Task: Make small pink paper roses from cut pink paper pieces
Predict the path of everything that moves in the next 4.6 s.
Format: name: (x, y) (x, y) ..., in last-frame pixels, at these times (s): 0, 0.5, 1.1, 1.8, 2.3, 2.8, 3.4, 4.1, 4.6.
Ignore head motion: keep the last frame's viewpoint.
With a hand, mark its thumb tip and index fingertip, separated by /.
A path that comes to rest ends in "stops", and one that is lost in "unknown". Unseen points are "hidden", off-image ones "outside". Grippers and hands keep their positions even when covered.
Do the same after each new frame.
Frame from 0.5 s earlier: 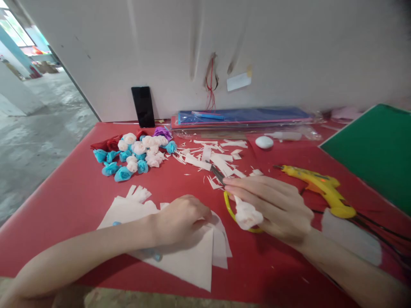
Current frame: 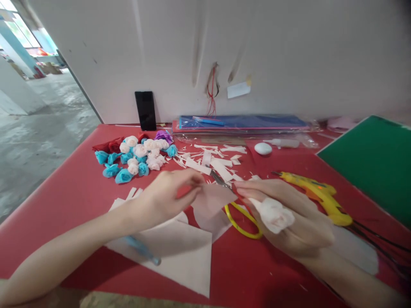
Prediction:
small pale pink paper rose: (275, 215) (243, 200) (239, 167) (236, 167) (227, 175) (208, 190) (235, 215) (247, 223) (226, 205)
pale pink paper petal: (212, 202) (207, 196) (220, 184) (220, 181) (214, 191) (205, 211) (207, 200) (234, 211) (222, 197)
pale pink paper petal: (216, 222) (208, 225) (210, 230) (209, 239) (209, 243) stops
left hand: (197, 187)/(202, 189) (205, 182)/(212, 181) (217, 225)/(230, 225) (206, 240)/(222, 229) (183, 183)/(195, 182) (188, 203)/(195, 205) (193, 200)/(209, 202) (232, 220)/(241, 217) (220, 209)/(210, 225)
right hand: (250, 202)/(238, 189) (227, 202)/(218, 207) (232, 181)/(227, 186) (230, 181)/(225, 184) (221, 191)/(219, 201) (210, 202)/(212, 212) (227, 210)/(217, 217) (241, 211)/(228, 212) (226, 206)/(220, 210)

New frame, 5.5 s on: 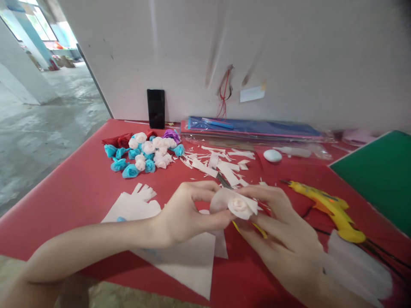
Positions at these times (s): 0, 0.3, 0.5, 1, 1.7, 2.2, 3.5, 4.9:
small pale pink paper rose: (240, 207) (243, 218) (243, 221) (241, 219) (239, 215) (234, 206) (243, 193) (241, 209)
pale pink paper petal: (226, 200) (237, 209) (242, 209) (241, 207) (244, 209) (242, 197) (257, 201) (257, 214)
left hand: (234, 215)/(229, 225) (235, 221)/(230, 231) (237, 221)/(231, 231) (236, 219)/(225, 231) (237, 218)/(231, 232) (235, 216)/(232, 227) (224, 211)/(245, 212) (237, 223)/(245, 225)
right hand: (240, 209)/(231, 214) (241, 213)/(229, 211) (241, 213)/(228, 216) (246, 212)/(233, 215) (245, 212)/(235, 216) (237, 208)/(258, 204) unknown

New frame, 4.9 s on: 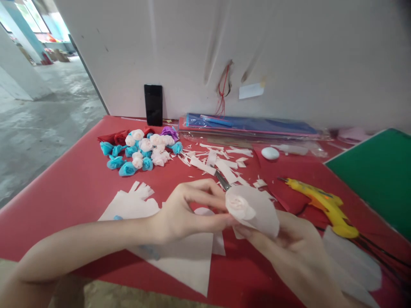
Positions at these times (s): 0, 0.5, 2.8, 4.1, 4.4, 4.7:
small pale pink paper rose: (241, 208) (241, 207) (240, 214) (241, 266) (242, 248) (242, 243)
pale pink paper petal: (257, 212) (254, 205) (259, 219) (244, 250) (248, 242) (247, 242)
left hand: (236, 221)/(245, 223) (236, 222)/(245, 226) (220, 210)/(217, 221) (224, 238)/(228, 252) (232, 247)/(227, 255) (229, 235)/(229, 252)
right hand: (232, 221)/(230, 227) (228, 229)/(227, 230) (235, 223)/(244, 248) unknown

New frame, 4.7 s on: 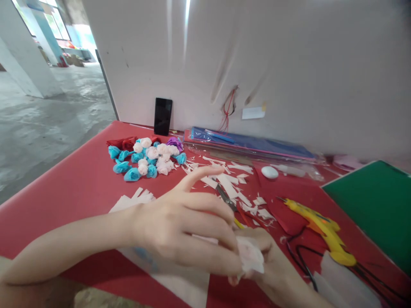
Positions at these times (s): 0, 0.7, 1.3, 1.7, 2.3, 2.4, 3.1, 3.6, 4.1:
small pale pink paper rose: (248, 256) (250, 251) (247, 243) (247, 240) (245, 233) (245, 232) (245, 233) hidden hidden
pale pink paper petal: (252, 256) (254, 249) (251, 242) (252, 242) (259, 244) (259, 243) (261, 242) stops
left hand: (239, 246)/(236, 263) (240, 247)/(244, 261) (240, 243)/(245, 259) (234, 233)/(231, 254) (238, 236)/(230, 236) (233, 235)/(231, 242) (247, 241)/(234, 239) (237, 234)/(237, 242) (236, 236)/(233, 245)
right hand: (243, 278)/(236, 289) (246, 274)/(242, 287) (245, 264)/(239, 278) (239, 267)/(237, 272) (232, 250)/(232, 270) (233, 247)/(231, 268) (233, 245)/(235, 269) (234, 246)/(230, 259) (232, 247)/(233, 263)

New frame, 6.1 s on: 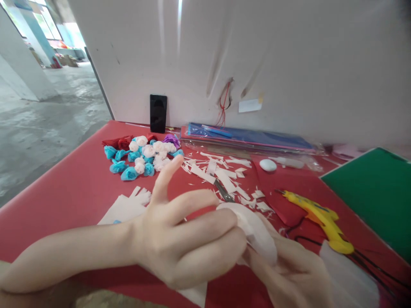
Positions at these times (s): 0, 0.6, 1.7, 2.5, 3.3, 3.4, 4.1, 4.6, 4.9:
small pale pink paper rose: (244, 226) (256, 219) (248, 222) (234, 225) (209, 239) (210, 245) (207, 229) (208, 246) (212, 252)
pale pink paper petal: (257, 232) (266, 231) (263, 230) (256, 235) (235, 248) (237, 253) (232, 248) (231, 258) (237, 259)
left hand: (223, 232)/(229, 239) (235, 224)/(218, 230) (244, 238)/(227, 234) (239, 243)/(224, 232) (221, 246)/(224, 252) (220, 246)/(225, 253) (210, 239)/(218, 236) (208, 249)/(221, 253) (213, 252)/(222, 254)
right hand: (234, 237)/(236, 262) (241, 235)/(238, 251) (241, 231)/(240, 248) unknown

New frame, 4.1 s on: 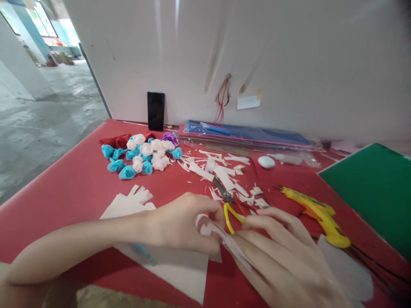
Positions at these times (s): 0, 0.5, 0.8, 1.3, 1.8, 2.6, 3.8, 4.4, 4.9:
small pale pink paper rose: (205, 226) (205, 242) (209, 248) (206, 228) (210, 240) (202, 222) (243, 212) (238, 210) (235, 213)
pale pink paper petal: (229, 244) (228, 254) (234, 255) (228, 238) (232, 247) (236, 239) (252, 216) (242, 217) (237, 219)
left hand: (208, 236)/(216, 232) (206, 245)/(218, 249) (211, 249)/(219, 250) (211, 237)/(217, 235) (212, 244)/(220, 242) (220, 236)/(218, 229) (225, 215)/(234, 207) (240, 229)/(221, 216) (232, 221)/(220, 220)
right hand: (247, 235)/(223, 247) (248, 243)/(226, 260) (246, 243)/(228, 261) (239, 230)/(224, 241) (246, 231)/(230, 249) (250, 227)/(232, 233) (242, 229)/(245, 240) (237, 228)/(239, 245) (231, 232)/(233, 236)

